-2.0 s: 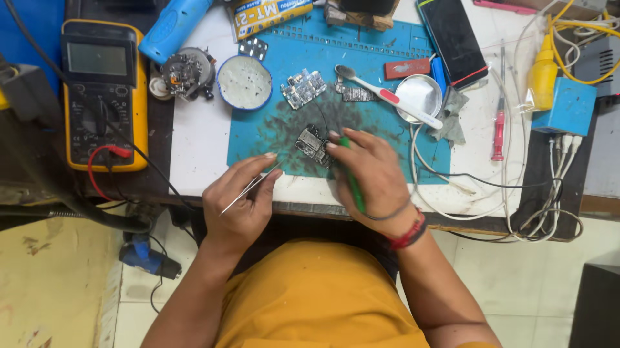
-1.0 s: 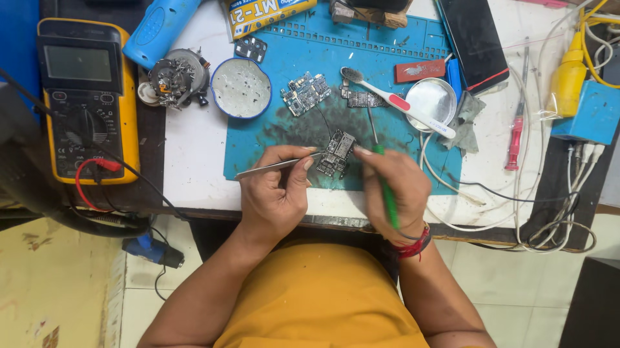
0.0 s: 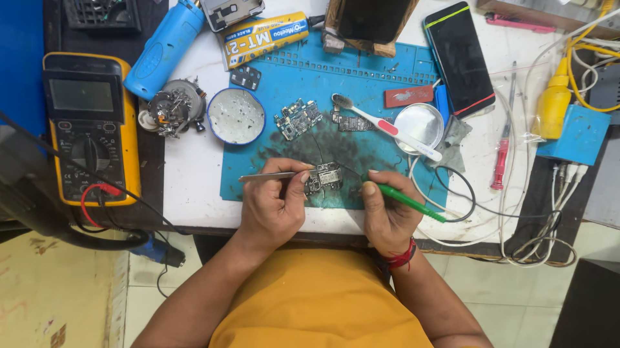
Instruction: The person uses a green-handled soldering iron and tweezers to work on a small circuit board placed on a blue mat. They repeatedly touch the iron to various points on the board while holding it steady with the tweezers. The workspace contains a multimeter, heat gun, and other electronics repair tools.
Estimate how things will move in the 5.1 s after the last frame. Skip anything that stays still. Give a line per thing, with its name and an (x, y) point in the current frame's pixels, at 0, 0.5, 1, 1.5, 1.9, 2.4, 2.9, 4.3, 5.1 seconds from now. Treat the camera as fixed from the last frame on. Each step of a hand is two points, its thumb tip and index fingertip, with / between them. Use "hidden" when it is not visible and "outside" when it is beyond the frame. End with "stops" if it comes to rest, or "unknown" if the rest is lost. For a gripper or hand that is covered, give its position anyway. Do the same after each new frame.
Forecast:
green-handled soldering iron: (392, 193) (348, 86) (361, 52) (405, 22) (458, 67) (478, 111) (478, 105) (455, 74) (469, 69)
metal tweezers: (281, 174) (266, 89) (283, 57) (328, 32) (379, 74) (396, 116) (398, 110) (381, 82) (394, 77)
small black circuit board with silver shield: (324, 178) (294, 83) (312, 49) (361, 24) (415, 71) (434, 116) (436, 108) (414, 76) (428, 72)
left hand: (302, 175)/(302, 173) (281, 81)/(278, 83) (306, 39)/(303, 42) (348, 19)/(346, 19) (402, 65)/(401, 66) (420, 110)/(419, 110) (424, 103)/(423, 103) (403, 74)/(402, 74) (417, 67)/(416, 66)
right hand: (366, 186)/(370, 176) (332, 86)/(333, 85) (350, 43)/(351, 41) (389, 18)/(389, 18) (442, 63)/(442, 62) (463, 106)/(462, 105) (464, 100)/(463, 99) (440, 72)/(440, 70) (455, 63)/(454, 63)

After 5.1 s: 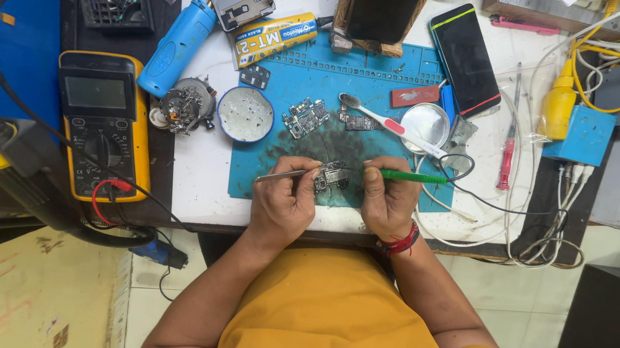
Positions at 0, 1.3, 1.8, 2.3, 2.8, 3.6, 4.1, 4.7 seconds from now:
green-handled soldering iron: (390, 174) (379, 168) (381, 180) (378, 180) (383, 175) (428, 200) (422, 151) (432, 118)
metal tweezers: (294, 173) (282, 167) (284, 174) (285, 174) (288, 170) outside stops
small black circuit board with silver shield: (330, 177) (317, 171) (321, 182) (321, 179) (325, 175) (372, 196) (367, 146) (376, 116)
left hand: (315, 169)/(313, 169) (298, 162)/(296, 161) (302, 174)/(301, 173) (304, 173)/(301, 173) (306, 168)/(305, 167) (373, 218)/(368, 202) (368, 164)/(363, 142) (378, 134)/(369, 111)
right hand: (370, 166)/(371, 162) (358, 161)/(358, 158) (360, 176)/(361, 171) (358, 175)/(359, 168) (363, 171)/(364, 163) (409, 194)/(409, 186) (405, 144)/(404, 141) (413, 112)/(412, 110)

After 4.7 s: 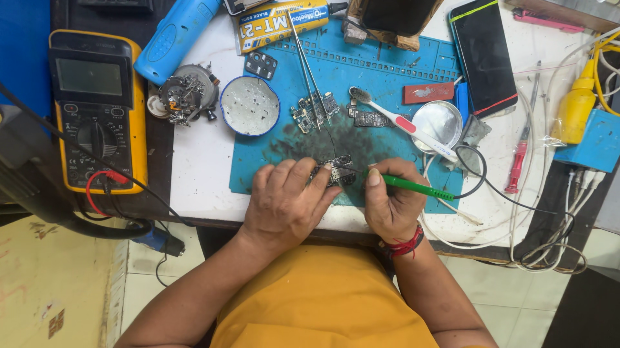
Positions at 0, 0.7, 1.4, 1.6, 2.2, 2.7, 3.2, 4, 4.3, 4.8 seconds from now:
green-handled soldering iron: (395, 181) (420, 172) (435, 149) (435, 150) (438, 144) (470, 129) (479, 111) (479, 87) stops
small black circuit board with silver shield: (335, 173) (356, 164) (373, 141) (373, 142) (377, 136) (386, 112) (405, 93) (409, 69) stops
left hand: (337, 192)/(327, 167) (347, 181)/(349, 157) (358, 153)/(365, 136) (360, 154)/(367, 137) (362, 150)/(369, 131) (374, 130)/(386, 109) (410, 122)/(409, 95) (416, 96)/(414, 72) stops
right hand: (374, 172)/(375, 169) (400, 163)/(400, 159) (414, 143)/(414, 140) (416, 142)/(415, 141) (419, 136)/(418, 135) (452, 120)/(451, 116) (458, 104)/(457, 102) (459, 80)/(457, 78) stops

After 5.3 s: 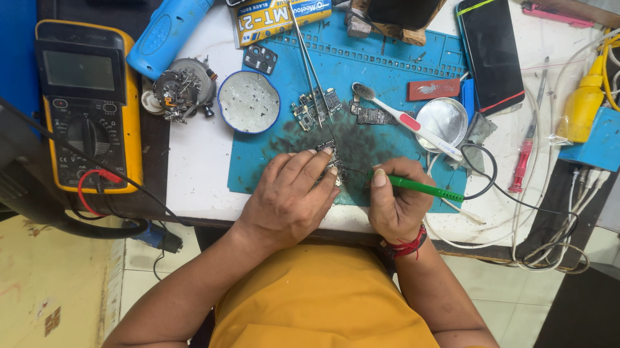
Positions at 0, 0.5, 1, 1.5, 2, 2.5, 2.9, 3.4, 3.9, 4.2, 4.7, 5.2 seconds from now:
green-handled soldering iron: (401, 182) (406, 177) (411, 170) (410, 170) (409, 168) (408, 170) (433, 164) (420, 172) (415, 163) (412, 156) stops
small black circuit board with silver shield: (328, 163) (332, 158) (337, 151) (337, 151) (335, 150) (334, 153) (346, 142) (350, 128) (357, 108) (358, 101) stops
left hand: (336, 189)/(332, 169) (340, 185)/(336, 163) (345, 179)/(341, 158) (346, 180)/(342, 158) (344, 178)/(340, 158) (343, 181)/(340, 160) (339, 170)/(345, 148) (349, 153)/(337, 117) (351, 134)/(351, 99) (352, 127)/(351, 93) stops
right hand: (380, 173)/(380, 170) (385, 167)/(385, 165) (389, 162)/(389, 160) (390, 160)/(389, 158) (388, 160)/(388, 157) (387, 162)/(387, 158) (413, 155)/(417, 147) (398, 159)/(409, 152) (395, 151)/(405, 144) (391, 144)/(401, 137) stops

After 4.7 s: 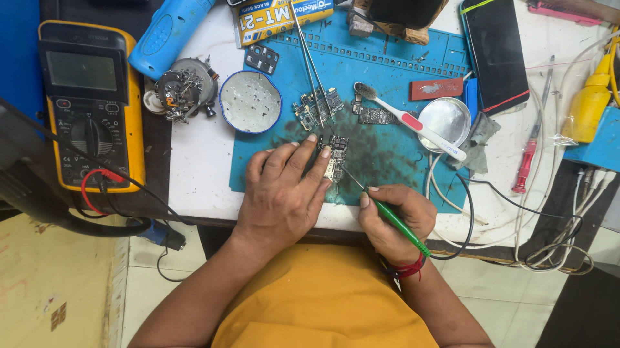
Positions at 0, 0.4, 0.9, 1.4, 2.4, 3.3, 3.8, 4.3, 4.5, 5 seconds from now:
green-handled soldering iron: (385, 210) (386, 207) (391, 204) (397, 195) (405, 184) (407, 178) (406, 179) (408, 179) (408, 180) (429, 168)
small black circuit board with silver shield: (332, 159) (334, 156) (339, 154) (344, 144) (352, 132) (355, 127) (354, 127) (355, 126) (355, 127) (363, 112)
left hand: (328, 182)/(326, 150) (329, 180)/(327, 148) (334, 177)/(331, 145) (339, 169)/(337, 137) (347, 156)/(344, 124) (350, 152)/(347, 119) (349, 152)/(346, 119) (350, 151)/(347, 119) (350, 151)/(348, 118) (359, 142)/(355, 108)
right hand: (367, 195)/(376, 191) (369, 193)/(377, 189) (374, 190)/(382, 187) (379, 181)/(387, 177) (385, 169)/(394, 165) (388, 166)/(396, 161) (387, 166)/(396, 161) (388, 165)/(396, 160) (390, 166)/(399, 162) (411, 154)/(420, 150)

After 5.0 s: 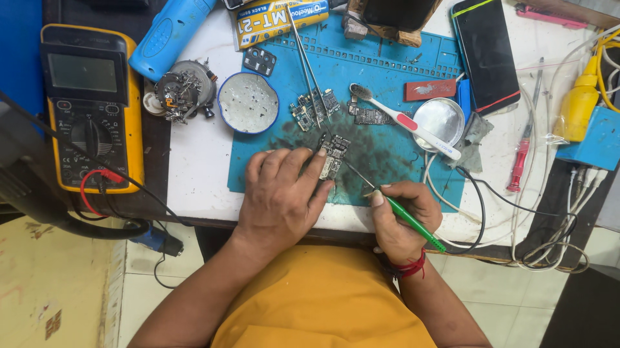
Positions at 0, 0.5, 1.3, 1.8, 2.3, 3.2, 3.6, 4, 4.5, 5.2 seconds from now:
green-handled soldering iron: (397, 208) (393, 195) (387, 186) (386, 186) (386, 186) (385, 188) (385, 188) (389, 184) (395, 179) (394, 178)
small black circuit board with silver shield: (330, 157) (339, 144) (337, 138) (338, 136) (337, 137) (335, 138) (335, 139) (340, 135) (346, 130) (346, 129)
left hand: (327, 185)/(322, 154) (322, 167)/(329, 139) (319, 158)/(326, 136) (319, 158)/(324, 136) (318, 157)/(324, 137) (317, 159)/(323, 139) (317, 161)/(323, 139) (321, 157)/(326, 136) (328, 152)/(334, 131) (327, 150)/(333, 128)
right hand: (380, 193)/(388, 190) (374, 183)/(382, 180) (369, 175)/(376, 171) unknown

